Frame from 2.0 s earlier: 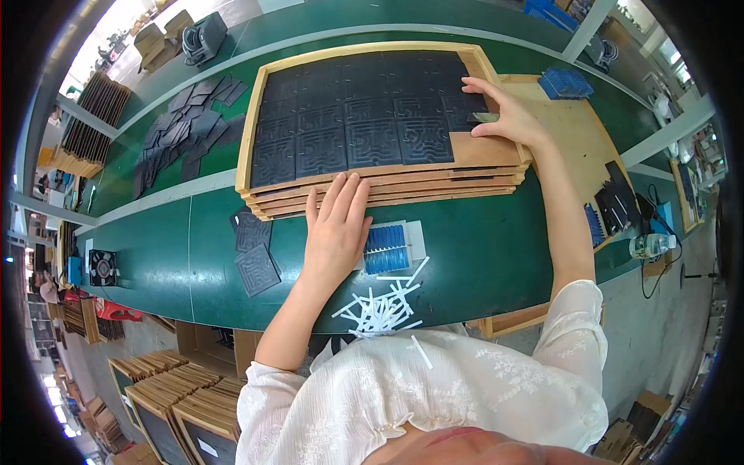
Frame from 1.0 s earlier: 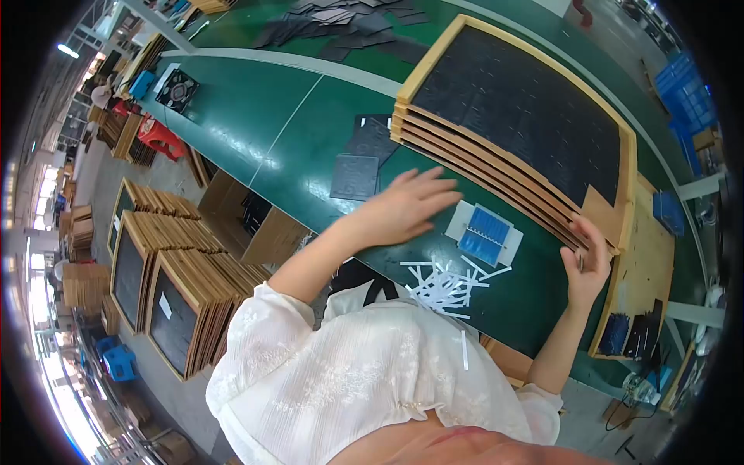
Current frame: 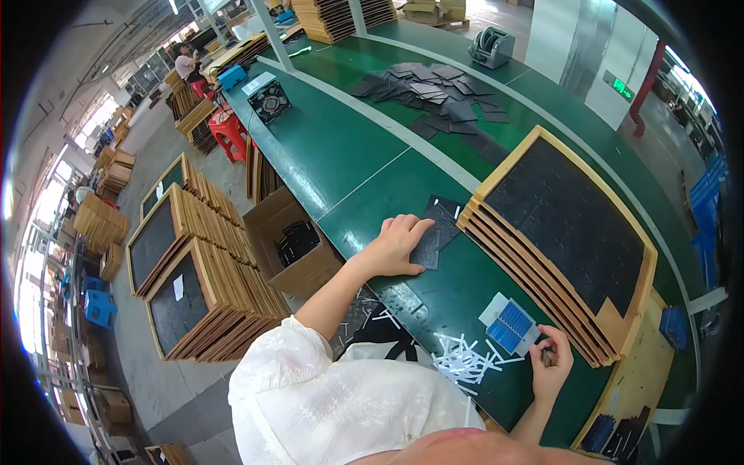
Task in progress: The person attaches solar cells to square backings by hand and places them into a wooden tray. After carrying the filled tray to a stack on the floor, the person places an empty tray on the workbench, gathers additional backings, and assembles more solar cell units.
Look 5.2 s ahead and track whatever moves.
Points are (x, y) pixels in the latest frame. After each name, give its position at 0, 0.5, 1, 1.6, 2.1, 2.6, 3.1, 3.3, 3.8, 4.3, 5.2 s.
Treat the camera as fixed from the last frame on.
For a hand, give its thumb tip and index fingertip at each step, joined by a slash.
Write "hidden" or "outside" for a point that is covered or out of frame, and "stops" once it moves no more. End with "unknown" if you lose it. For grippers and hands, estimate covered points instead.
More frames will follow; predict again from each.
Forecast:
black square backing: (425, 248) (525, 337) (500, 346) (498, 358) (500, 294) (503, 286) (501, 283) (500, 281) (510, 296) (521, 313) (526, 317)
blue striped solar cell: (510, 327) (510, 327) (510, 327) (510, 327) (510, 327) (510, 327) (512, 326) (512, 326) (535, 326) (531, 317) (530, 318)
small olive-green blade tool: (548, 357) (538, 356) (514, 351) (496, 368) (481, 379) (523, 353) (517, 347) (519, 347) (545, 354) (540, 344) (543, 344)
left hand: (419, 268)/(432, 223) (498, 357)/(538, 322) (514, 316)/(529, 329) (519, 319)/(522, 354) (493, 252)/(518, 268) (494, 317)/(518, 256) (496, 311)/(513, 258) (496, 309)/(512, 256) (504, 324)/(523, 271) (510, 340)/(532, 287) (513, 343)/(536, 293)
right hand: (530, 347)/(543, 330) (517, 342)/(531, 335) (496, 354)/(520, 340) (498, 351)/(517, 350) (475, 375)/(481, 363) (507, 348)/(530, 321) (502, 346)/(523, 316) (503, 346)/(525, 315) (521, 349)/(553, 314) (520, 338)/(549, 307) (523, 338)/(551, 306)

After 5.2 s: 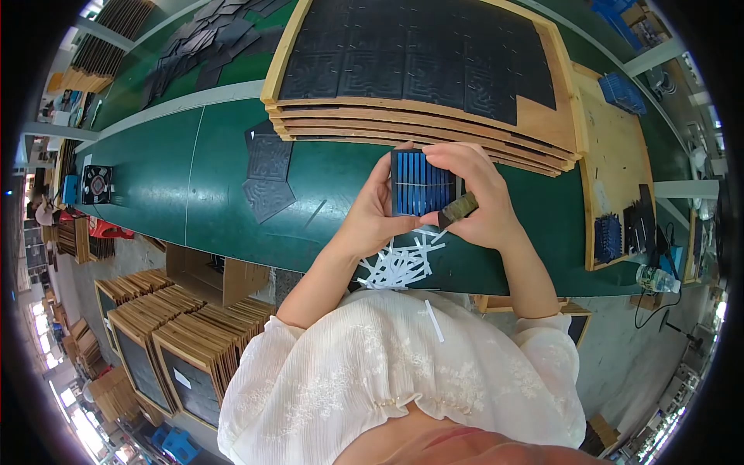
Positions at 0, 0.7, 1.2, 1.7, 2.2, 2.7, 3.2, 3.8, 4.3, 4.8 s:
black square backing: (420, 183) (422, 182) (424, 181) (426, 180) (424, 181) (422, 179) (418, 175) (407, 169) (401, 170) (410, 168)
blue striped solar cell: (423, 184) (424, 183) (426, 181) (426, 180) (426, 180) (425, 178) (420, 174) (409, 168) (404, 168) (411, 167)
small olive-green blade tool: (458, 209) (459, 208) (457, 207) (468, 191) (471, 185) (478, 179) (474, 183) (467, 192) (459, 188) (473, 179)
left hand: (424, 224)/(413, 148) (429, 223)/(414, 146) (417, 210)/(410, 143) (406, 186)/(408, 144) (406, 187)/(410, 144) (402, 183)/(406, 145) (397, 180)/(402, 142) (406, 189)/(392, 138) (406, 189)/(383, 138) (399, 181)/(393, 140)
right hand: (430, 213)/(431, 160) (430, 212)/(433, 160) (432, 212)/(433, 157) (430, 192)/(449, 136) (436, 185)/(452, 138) (446, 176)/(461, 136) (443, 180)/(457, 139) (437, 192)/(452, 136) (434, 194)/(445, 143) (442, 189)/(451, 140)

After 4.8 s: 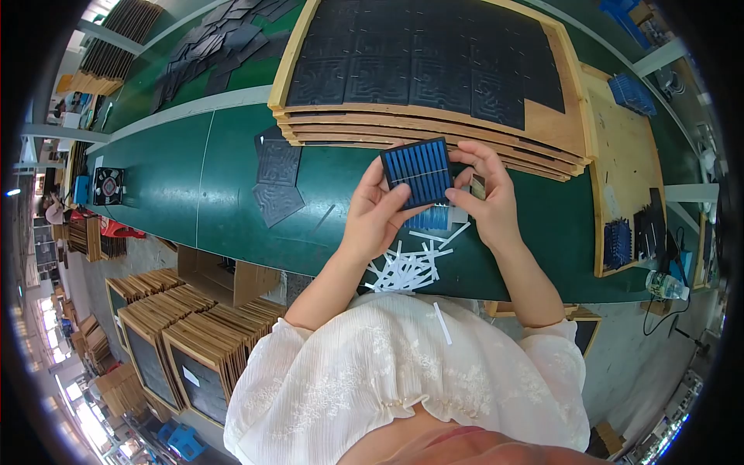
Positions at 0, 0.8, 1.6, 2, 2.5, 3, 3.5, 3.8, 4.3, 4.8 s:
black square backing: (417, 173) (428, 186) (494, 180) (549, 110) (545, 112) stops
blue striped solar cell: (417, 173) (429, 186) (497, 181) hidden hidden hidden hidden hidden hidden hidden
small olive-green blade tool: (478, 186) (491, 181) (519, 205) (571, 131) (569, 128) (600, 174) (586, 202) stops
left hand: (405, 187)/(399, 146) (409, 191)/(415, 154) (447, 215)/(439, 164) (420, 177)/(422, 125) (422, 176)/(424, 124) (421, 175)/(425, 125) (402, 212)/(406, 162) (378, 254)/(375, 228) (427, 316)/(440, 290) (311, 203)/(303, 172)
right hand: (449, 195)/(458, 145) (458, 186)/(465, 156) (480, 237)/(499, 135) (556, 143)/(564, 79) (551, 141)/(560, 77) (584, 178)/(611, 154) (573, 216)/(598, 202) (511, 248)/(523, 233) (455, 296)/(464, 280) (492, 265)/(496, 258)

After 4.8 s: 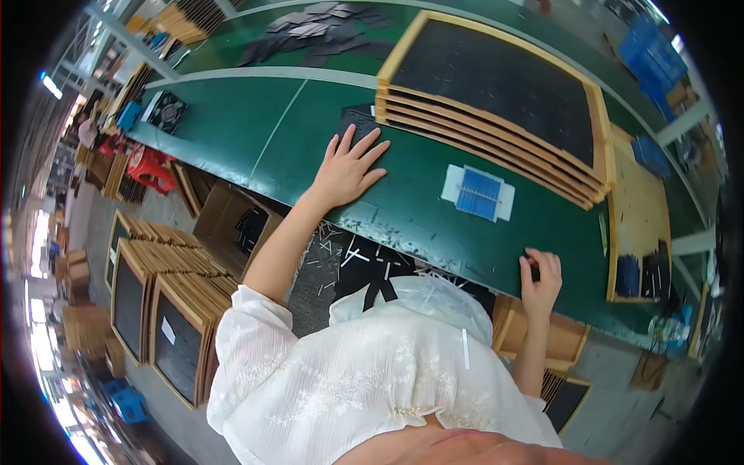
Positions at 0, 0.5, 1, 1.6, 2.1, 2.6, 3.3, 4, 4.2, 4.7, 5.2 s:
pile of black square backings: (316, 33) (316, 33) (316, 33) (316, 33) (311, 35) (303, 52) (300, 68) (303, 75) (307, 72) (302, 73) (310, 72)
black square backing: (356, 130) (309, 118) (306, 123) stops
black square backing with white strip: (359, 115) (319, 100) (321, 108) (311, 107) hidden hidden hidden hidden hidden hidden hidden
left hand: (381, 172)/(383, 143) (323, 104)/(309, 85) (318, 101)/(311, 95) (318, 94)/(319, 86) (382, 26)/(373, 11) (321, 53)/(318, 39) (266, 41)/(245, 37) (299, 92)/(306, 72) (307, 65)/(309, 53) (376, 62)/(382, 47) (357, 62)/(357, 50)

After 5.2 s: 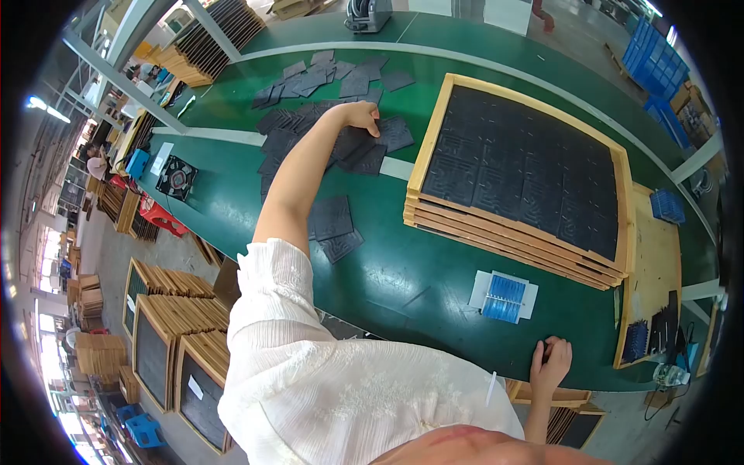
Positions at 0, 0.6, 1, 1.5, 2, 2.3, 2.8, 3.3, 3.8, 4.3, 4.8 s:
pile of black square backings: (325, 142) (313, 169) (316, 177) (318, 186) stops
left hand: (377, 134)/(375, 116) (359, 170)/(365, 165) (329, 163)/(331, 146) (388, 307)/(398, 295) (387, 317)/(404, 298) (394, 295)/(409, 286) (443, 349)/(460, 340) (495, 371)/(509, 365) (540, 364)/(549, 359) (556, 354)/(563, 348) (544, 340)/(550, 334)
right hand: (543, 344)/(548, 345) (543, 343)/(548, 344) (545, 343)/(550, 344) (548, 345)/(551, 349) (549, 344)/(551, 348) (548, 341)/(551, 345) (550, 339)/(551, 340) (542, 338)/(546, 338) (544, 348)/(549, 347) (585, 353)/(585, 351) (619, 366)/(616, 367)

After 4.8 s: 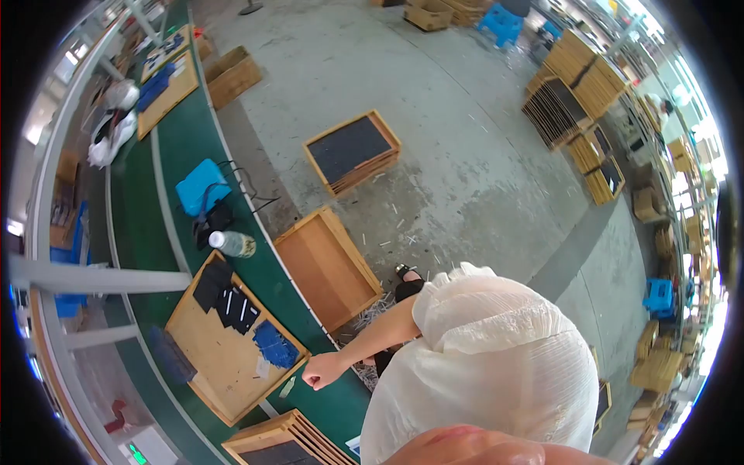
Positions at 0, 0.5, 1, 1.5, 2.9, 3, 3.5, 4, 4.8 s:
stack of wooden trays filled with black panels: (282, 450) (282, 450) (282, 450) outside (316, 427) (317, 406) (410, 260) (467, 190) (427, 148)
left hand: (353, 407)/(344, 401) (407, 458)/(398, 456) outside outside outside outside (339, 383)/(334, 373) (376, 267)/(373, 269) (349, 207)/(346, 218)
right hand: (317, 389)/(318, 384) (268, 401)/(268, 396) (263, 422)/(268, 409) (257, 447)/(272, 424) (353, 373)/(339, 347) (382, 347)/(367, 322) (523, 228)/(500, 219) (561, 197)/(544, 193) (515, 153)/(502, 150)

